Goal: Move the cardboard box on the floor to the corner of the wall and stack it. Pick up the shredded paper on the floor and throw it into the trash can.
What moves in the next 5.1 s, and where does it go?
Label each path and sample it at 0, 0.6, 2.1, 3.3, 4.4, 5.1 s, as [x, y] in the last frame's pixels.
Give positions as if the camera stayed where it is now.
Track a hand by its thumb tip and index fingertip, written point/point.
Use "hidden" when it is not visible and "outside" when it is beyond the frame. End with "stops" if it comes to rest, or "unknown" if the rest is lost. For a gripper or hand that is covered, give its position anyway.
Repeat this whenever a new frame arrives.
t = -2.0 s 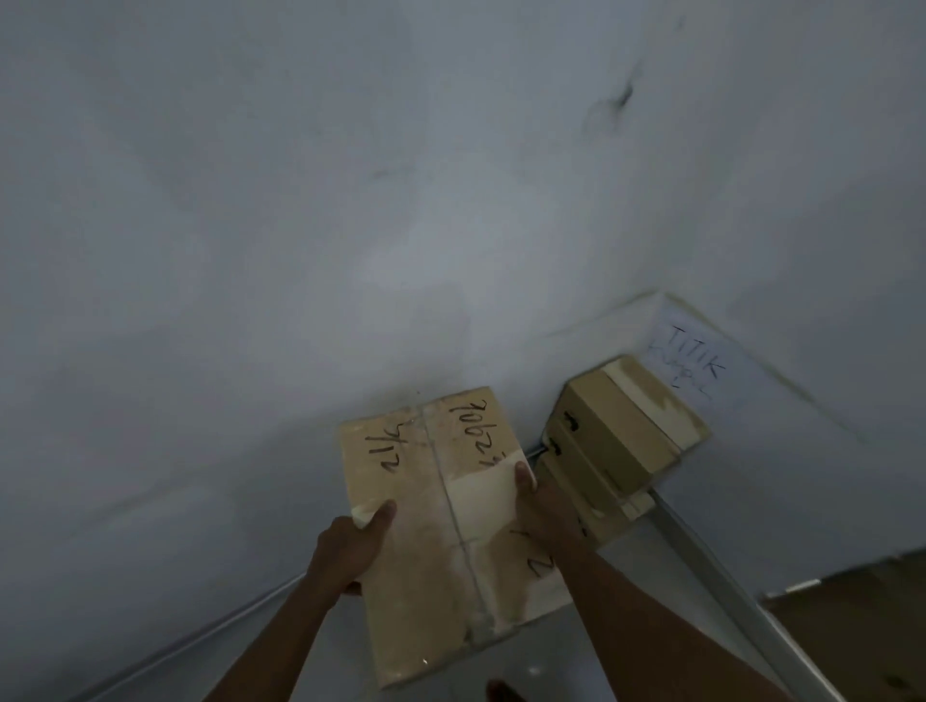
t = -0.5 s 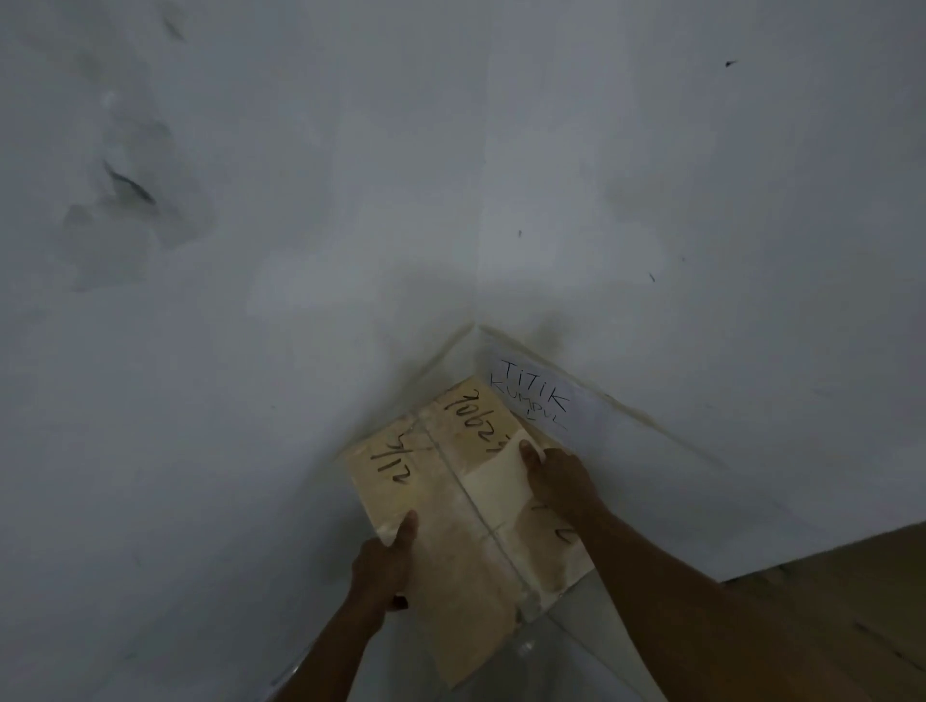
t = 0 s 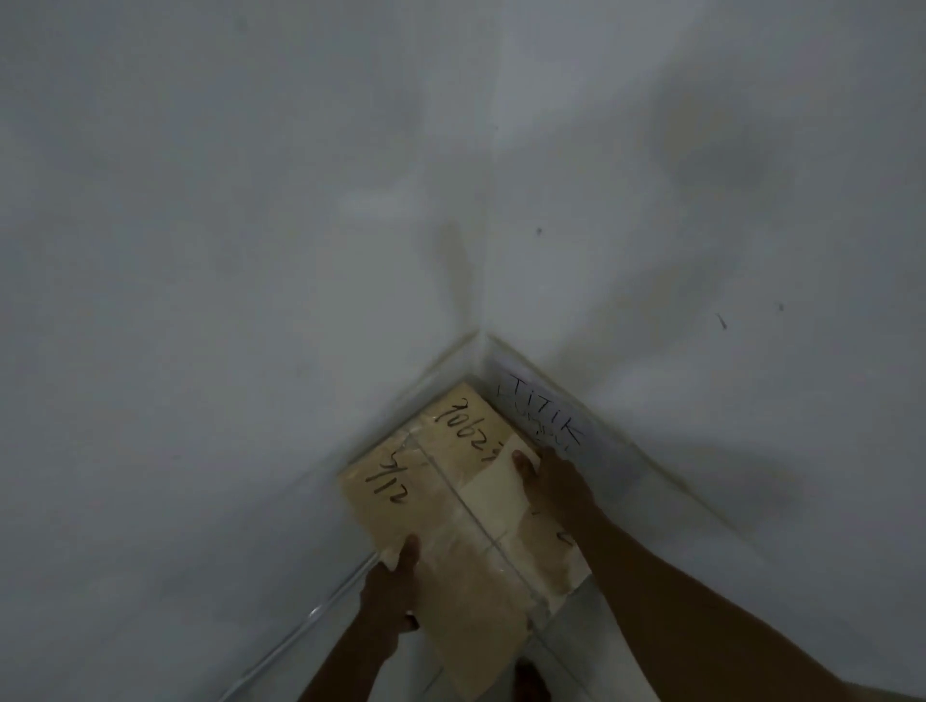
cardboard box with handwritten numbers: [463, 524] [488, 494] [477, 533] hidden hidden hidden
left hand: [417, 533]/[405, 564] [447, 512]/[438, 535] outside outside outside outside
right hand: [517, 449]/[539, 454] [542, 491]/[598, 524] outside/[295, 677] outside outside outside

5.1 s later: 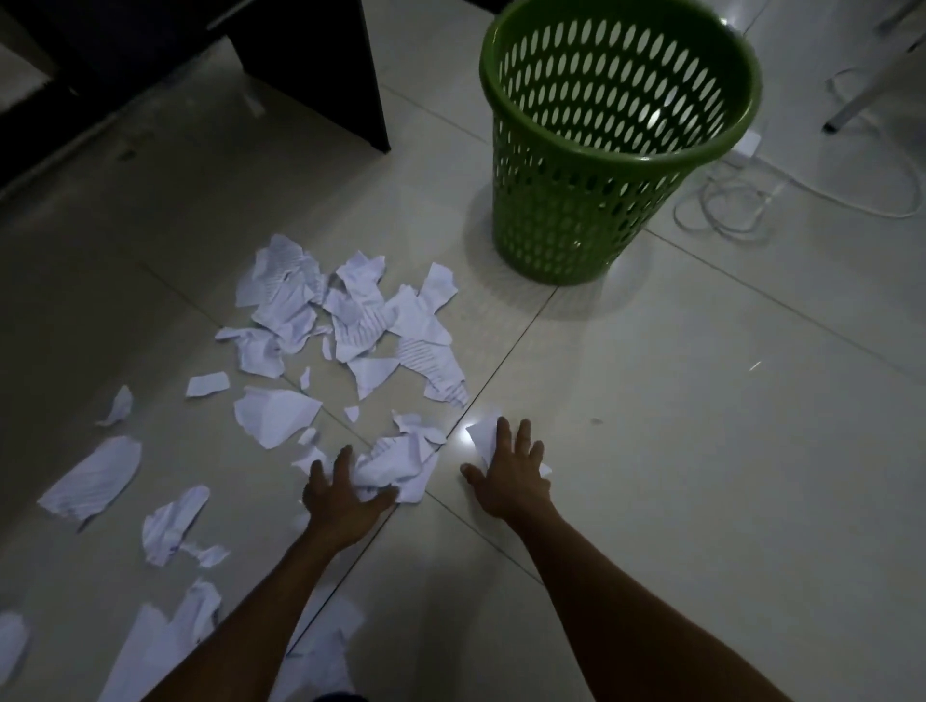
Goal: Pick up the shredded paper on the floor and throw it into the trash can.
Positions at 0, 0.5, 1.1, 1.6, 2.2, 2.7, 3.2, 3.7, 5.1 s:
bunch of torn white paper: [394, 460] [408, 429] [407, 423] [409, 419] [402, 428] [401, 418] [393, 414] [386, 415] [420, 340]
left hand: [393, 485]/[346, 449] [419, 451]/[373, 391] [424, 435]/[376, 365] [420, 431]/[376, 371] [387, 424]/[380, 395] [382, 416]/[383, 378] [395, 423]/[366, 367] [377, 426]/[356, 390] [412, 341]/[409, 313]
right hand: [466, 466]/[506, 416] [429, 414]/[462, 377] [420, 417]/[415, 349] [416, 430]/[416, 362] [408, 441]/[415, 368] [391, 444]/[419, 359] [370, 437]/[408, 375] [380, 442]/[392, 378] [434, 319]/[431, 338]

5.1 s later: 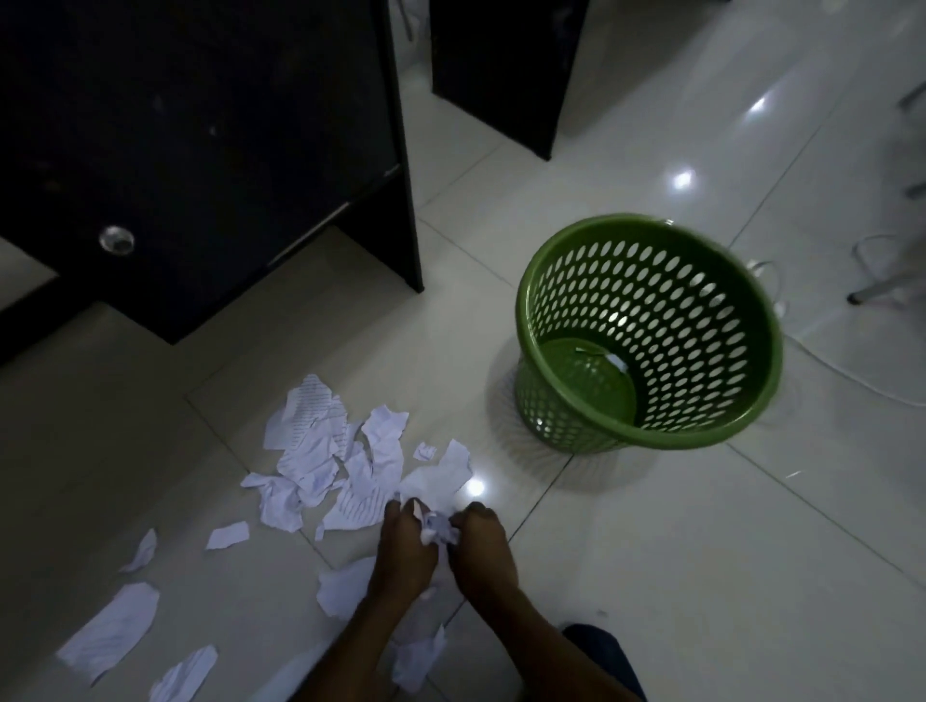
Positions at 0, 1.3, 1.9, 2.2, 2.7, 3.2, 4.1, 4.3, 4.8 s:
bunch of torn white paper: [437, 518] [608, 313] [594, 365] [565, 367] [565, 367] [565, 367] hidden hidden hidden
left hand: [429, 538]/[429, 512] [624, 319]/[609, 296] [600, 392]/[575, 310] [576, 401]/[520, 336] [519, 372]/[537, 349] [444, 409]/[444, 363] outside outside outside
right hand: [453, 526]/[448, 540] [639, 321]/[635, 328] [601, 394]/[614, 341] [580, 485]/[561, 402] [551, 417]/[564, 416] [475, 378]/[484, 345] outside/[404, 621] outside/[386, 617] [380, 682]/[370, 591]

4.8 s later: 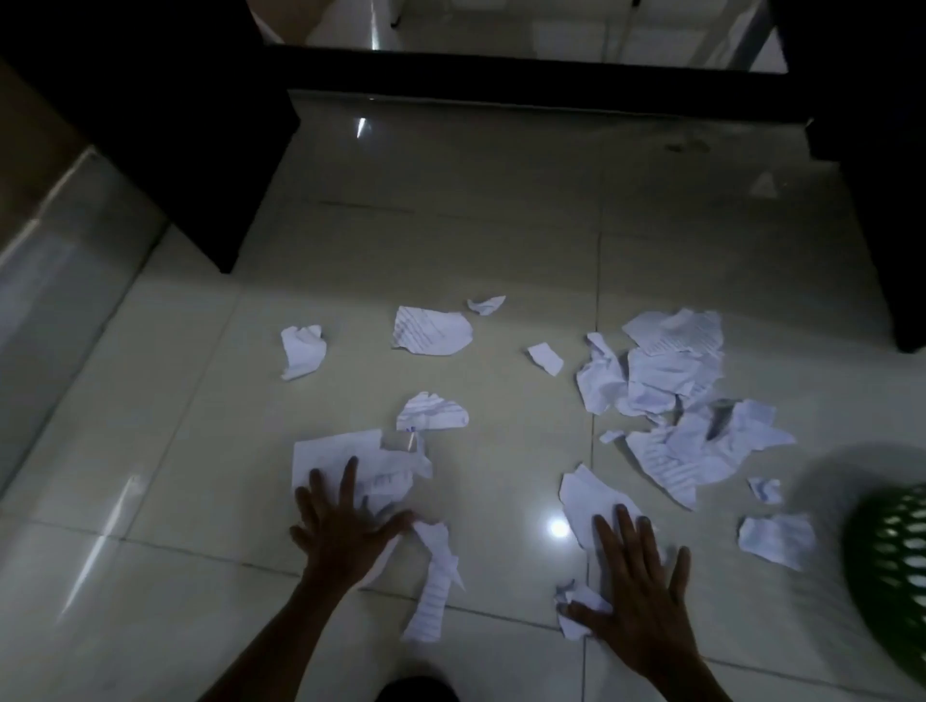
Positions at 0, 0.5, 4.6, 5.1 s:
bunch of torn white paper: [677, 412] [656, 422] hidden [837, 465]
left hand: [415, 514]/[353, 460] [521, 574]/[473, 487] unknown
right hand: [559, 604]/[597, 526] [602, 492]/[645, 421] unknown

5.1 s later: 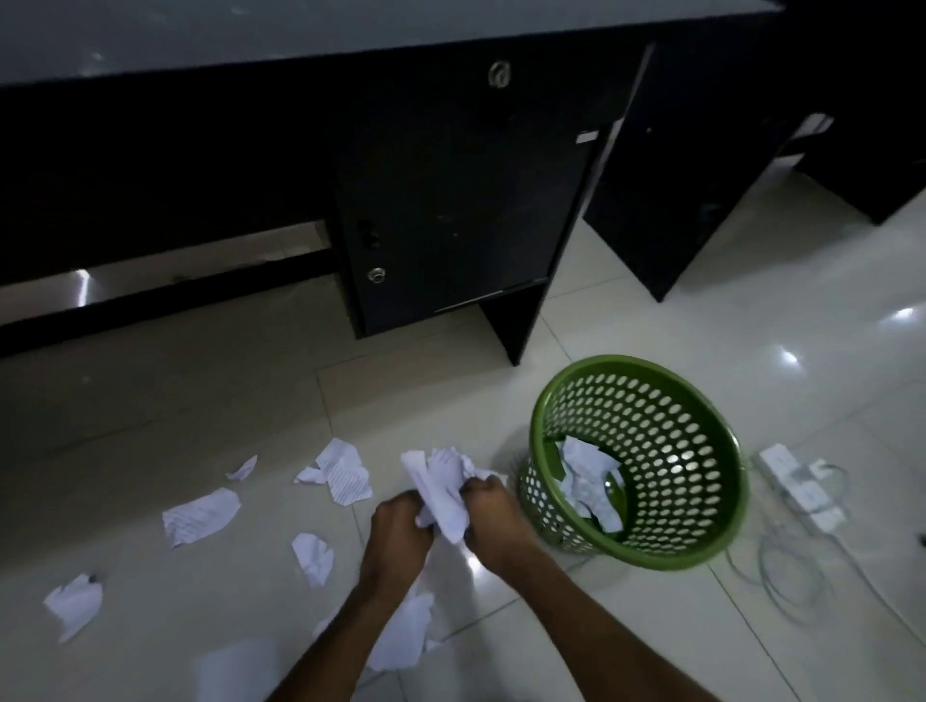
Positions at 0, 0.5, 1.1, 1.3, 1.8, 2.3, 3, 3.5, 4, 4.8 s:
bunch of torn white paper: [441, 489] [577, 439] [611, 483] [595, 481] stops
bunch of torn white paper: [201, 515] [201, 515] [201, 515] [201, 515] [201, 515] [201, 515] [201, 515] [201, 515] [289, 488] [327, 558]
left hand: [427, 518]/[439, 509] [573, 455]/[579, 452] [621, 501]/[614, 424] [611, 507]/[599, 426] [550, 489]/[547, 440] [367, 557]/[346, 509] [155, 634]/[103, 634] [149, 537]/[103, 548] [290, 472]/[267, 445] [348, 606]/[323, 539]

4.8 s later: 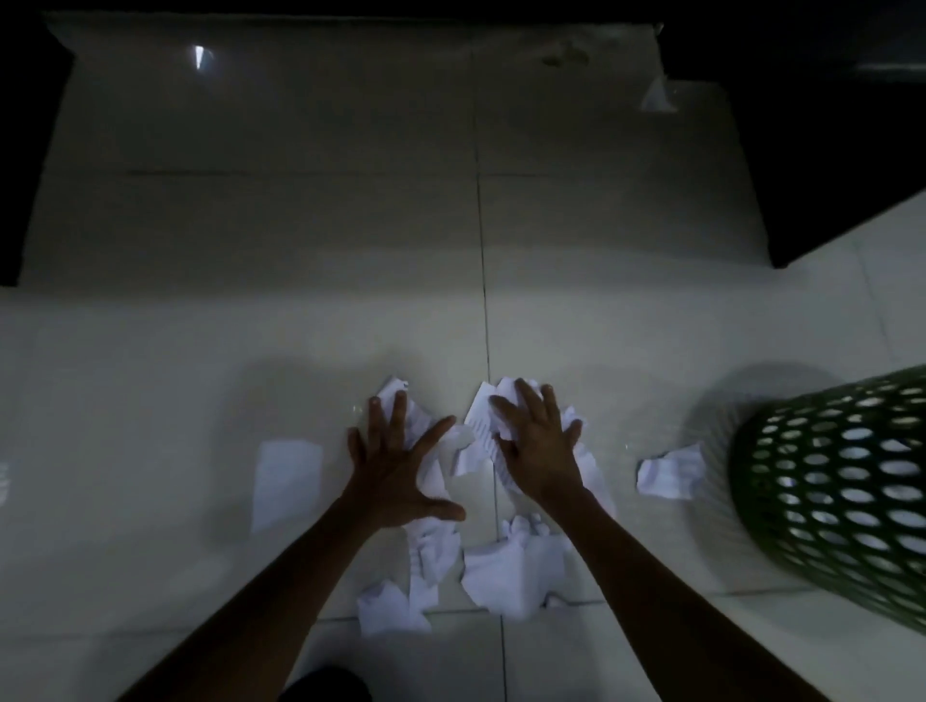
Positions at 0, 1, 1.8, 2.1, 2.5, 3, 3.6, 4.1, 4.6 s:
bunch of torn white paper: [470, 456] [501, 515] [488, 522] [506, 542] [632, 528] outside outside outside outside
left hand: [462, 515]/[445, 413] [495, 619]/[474, 488] [480, 559]/[473, 546] [488, 583]/[503, 548] [587, 588]/[660, 558] outside outside outside outside
right hand: [497, 430]/[493, 396] [501, 610]/[516, 473] [496, 550]/[496, 533] [526, 601]/[527, 559] [716, 588]/[700, 547] outside outside outside outside

